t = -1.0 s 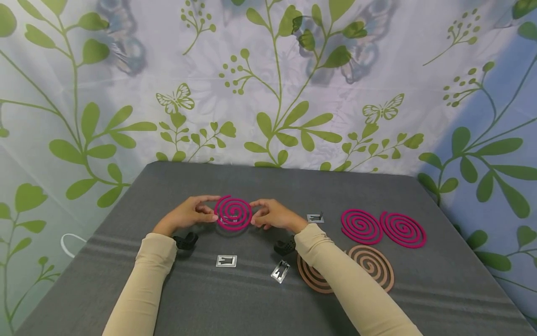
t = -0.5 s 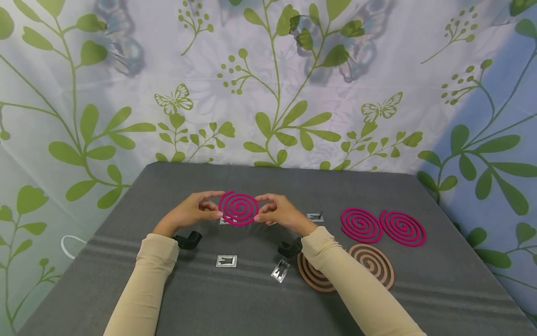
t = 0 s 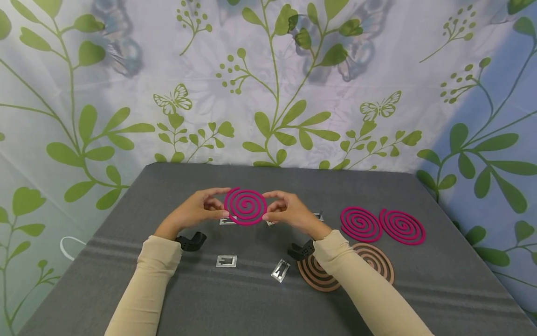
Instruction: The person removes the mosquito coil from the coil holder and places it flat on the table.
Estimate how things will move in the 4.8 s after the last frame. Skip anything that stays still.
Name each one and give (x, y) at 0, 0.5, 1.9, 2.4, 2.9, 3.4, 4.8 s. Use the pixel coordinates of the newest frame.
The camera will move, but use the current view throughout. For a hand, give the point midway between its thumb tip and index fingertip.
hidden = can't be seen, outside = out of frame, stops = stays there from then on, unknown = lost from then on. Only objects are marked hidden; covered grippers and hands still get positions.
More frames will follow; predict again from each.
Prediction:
pink spiral mosquito coil: (245, 206) (257, 208) (300, 225) (315, 230) (334, 236) (352, 243) (388, 252)
left hand: (232, 204) (244, 205) (288, 221) (303, 227) (322, 233) (340, 241) (374, 250)
right hand: (266, 207) (278, 208) (321, 223) (336, 229) (355, 235) (373, 242) (410, 249)

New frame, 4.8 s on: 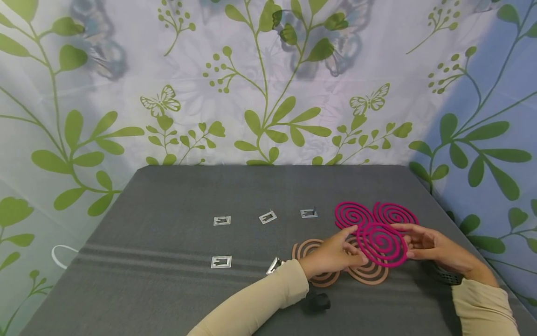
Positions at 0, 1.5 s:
pink spiral mosquito coil: (382, 245) (409, 253)
left hand: (368, 244) (393, 253)
right hand: (403, 240) (436, 251)

